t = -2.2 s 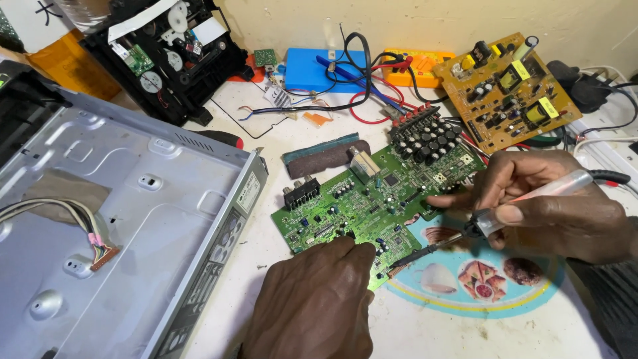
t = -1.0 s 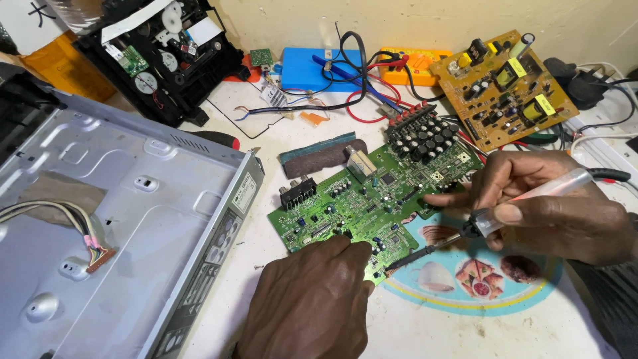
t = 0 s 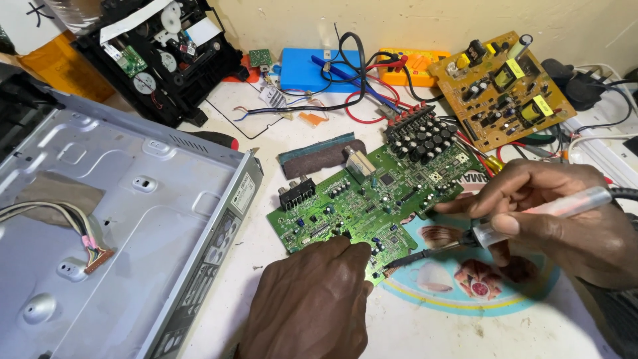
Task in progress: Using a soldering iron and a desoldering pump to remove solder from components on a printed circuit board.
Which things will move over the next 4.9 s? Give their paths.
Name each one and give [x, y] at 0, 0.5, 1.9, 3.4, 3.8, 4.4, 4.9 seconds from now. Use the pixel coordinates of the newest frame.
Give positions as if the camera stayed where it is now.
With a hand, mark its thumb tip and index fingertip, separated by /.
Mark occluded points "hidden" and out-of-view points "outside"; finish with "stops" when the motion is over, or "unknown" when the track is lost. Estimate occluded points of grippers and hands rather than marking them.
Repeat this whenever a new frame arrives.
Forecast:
soldering iron with clear handle: [506, 227] [517, 255] [519, 237] [594, 214] [591, 244] [580, 265] [581, 245]
large green circuit board: [371, 198] [372, 197] [401, 196] [387, 210] [387, 213] [383, 212] [378, 206]
left hand: [363, 290]/[357, 281] [366, 287]/[359, 279] [383, 252]/[375, 264] [423, 274]/[405, 277] [422, 277]/[410, 284] [422, 279]/[407, 281] [408, 262]/[398, 271]
right hand: [493, 218]/[484, 218] [504, 241]/[484, 235] [461, 238]/[462, 222] [608, 214]/[568, 188] [601, 242]/[576, 229] [585, 260]/[566, 252] [592, 236]/[567, 223]

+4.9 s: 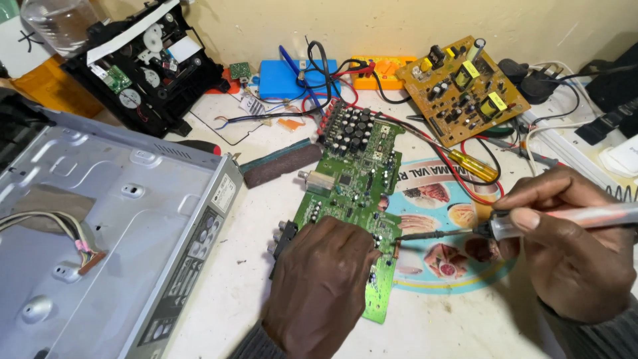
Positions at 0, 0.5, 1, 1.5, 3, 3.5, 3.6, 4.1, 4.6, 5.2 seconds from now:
soldering iron with clear handle: [518, 223] [527, 214] [520, 204] [532, 220] [525, 233] [519, 235] stops
large green circuit board: [345, 200] [355, 200] [359, 202] [359, 200] [364, 203] stops
left hand: [373, 250]/[365, 259] [376, 250]/[367, 262] [386, 245]/[375, 256] [386, 250]/[373, 259] [397, 252]/[384, 264] [394, 252]/[387, 264] [393, 253]/[387, 262] [396, 252]/[384, 265] stops
right hand: [525, 215]/[509, 205] [530, 201]/[512, 199] [517, 203]/[503, 187] [544, 206]/[543, 213] [528, 215]/[529, 226] [522, 215]/[522, 228] [522, 215]/[524, 228] [520, 216]/[526, 229] [519, 214]/[526, 231] [516, 214]/[522, 228]

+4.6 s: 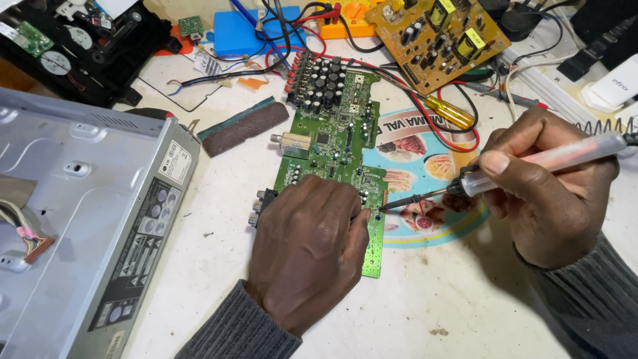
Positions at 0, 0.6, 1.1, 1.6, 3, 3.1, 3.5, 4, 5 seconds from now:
soldering iron with clear handle: [492, 176] [491, 176] [490, 175] [492, 176] [563, 135] [565, 129] [534, 115] [472, 145] [421, 187]
large green circuit board: [326, 160] [326, 159] [324, 159] [325, 158] [326, 157] [334, 167] [355, 167] [347, 167] [356, 172]
left hand: [360, 208]/[350, 223] [362, 208]/[352, 221] [359, 210]/[353, 218] [357, 201]/[347, 218] [380, 234]/[378, 226] [388, 249]/[387, 231] [317, 249]/[310, 263] [287, 217]/[276, 228] [273, 205]/[255, 220]
right hand: [493, 154]/[501, 172] [490, 154]/[497, 169] [491, 153]/[500, 168] [491, 154]/[495, 168] [586, 111]/[587, 127] [591, 104]/[594, 116] [550, 96]/[537, 111] [486, 135]/[456, 140] [430, 186]/[415, 183]

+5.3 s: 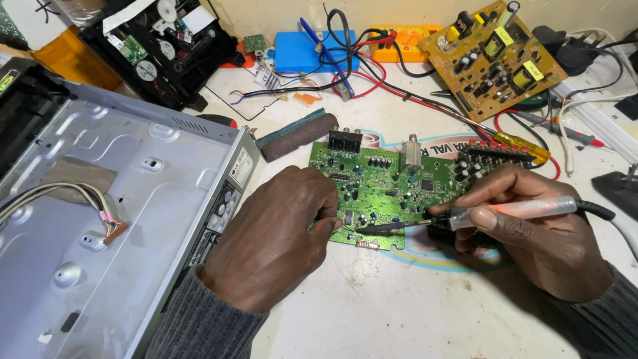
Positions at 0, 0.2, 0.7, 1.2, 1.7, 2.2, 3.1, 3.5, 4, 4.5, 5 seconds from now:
soldering iron with clear handle: [473, 215] [470, 217] [468, 217] [553, 172] [531, 205] [492, 188] [534, 245] [546, 260] [607, 221] [561, 187] [512, 184]
large green circuit board: [412, 192] [412, 192] [411, 192] [423, 191] [423, 191] [436, 161] [456, 155] [456, 155] [456, 155] [456, 155] [443, 153]
folded brown and teal sandpaper: [297, 136] [297, 136] [297, 136] [297, 136] [297, 136] [298, 132] [382, 236] [388, 233] [391, 234] [388, 235] [399, 266]
short piece of solder wire: [346, 228] [346, 228] [346, 227] [405, 183] hidden hidden hidden hidden hidden hidden hidden
left hand: [330, 219]/[314, 229] [328, 219]/[315, 229] [329, 217]/[314, 227] [388, 185]/[380, 197] [425, 214]/[419, 218] [301, 165]/[301, 168] [364, 254]/[353, 271] [383, 243]/[369, 267] [351, 261]/[353, 275] [357, 257]/[355, 271] [369, 192]/[381, 159]
right hand: [479, 213]/[465, 215] [474, 213]/[463, 213] [473, 214]/[460, 213] [585, 158]/[545, 144] [473, 216]/[474, 178] [447, 201]/[447, 163] [516, 255]/[501, 239] [530, 279]/[503, 268] [566, 231]/[566, 225] [538, 170]/[551, 189] [491, 185]/[472, 168]

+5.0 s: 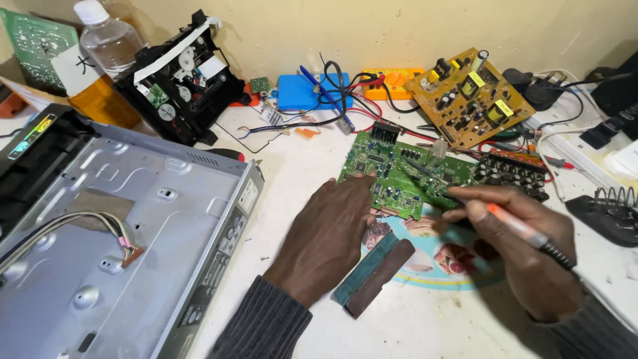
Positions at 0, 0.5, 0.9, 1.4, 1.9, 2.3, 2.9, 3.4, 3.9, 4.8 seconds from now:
soldering iron with clear handle: [488, 207] [504, 179] [527, 209] [504, 233] [500, 234] [510, 227] [479, 172] [513, 186] [523, 169] [503, 248]
large green circuit board: [427, 181] [406, 210] [415, 204] [412, 203] [412, 203] [412, 204] [393, 208] [384, 221] [376, 199] [382, 199]
short piece of solder wire: hidden [353, 257] [393, 293] [393, 287] [393, 286] [392, 286] [389, 308] hidden hidden hidden
left hand: [364, 215]/[373, 186] [369, 259]/[361, 259] [372, 300]/[369, 290] [365, 293]/[362, 289] [366, 291]/[359, 288] [363, 289]/[360, 288] [368, 309]/[361, 307] [349, 273]/[338, 278] [340, 248]/[337, 261] [355, 299]/[336, 300]
right hand: [470, 208]/[454, 193] [490, 191]/[477, 150] [533, 207]/[515, 192] [506, 218]/[501, 225] [502, 219]/[500, 228] [512, 211]/[512, 217] [487, 169]/[464, 158] [523, 183]/[504, 172] [518, 183]/[508, 150] [495, 237]/[486, 238]

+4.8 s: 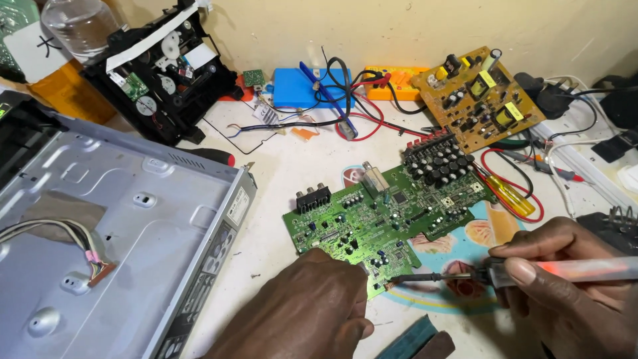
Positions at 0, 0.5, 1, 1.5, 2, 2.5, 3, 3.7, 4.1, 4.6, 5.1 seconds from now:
soldering iron with clear handle: [523, 273] [514, 275] [511, 273] [509, 273] [513, 270] [510, 270] [513, 268] [524, 252] [541, 216] [527, 258] [481, 231]
large green circuit board: [388, 211] [386, 211] [385, 210] [385, 210] [384, 210] [385, 210] [385, 211] [386, 209] [390, 211] [384, 202] [377, 205]
left hand: [358, 324]/[338, 327] [360, 329]/[339, 326] [360, 330]/[338, 324] [359, 331]/[339, 323] [357, 330]/[337, 324] [359, 332]/[339, 321] [357, 329]/[338, 321] [361, 324]/[338, 316] [383, 313]/[371, 304] [353, 289]/[336, 295] [323, 271]/[316, 268]
right hand: [515, 261]/[502, 259] [505, 266]/[493, 262] [505, 264]/[492, 261] [503, 262]/[491, 262] [507, 259]/[493, 254] [504, 259]/[489, 256] [509, 254]/[495, 252] [523, 237]/[523, 240] [509, 220]/[497, 190] [505, 260]/[472, 221] [491, 228]/[473, 224]

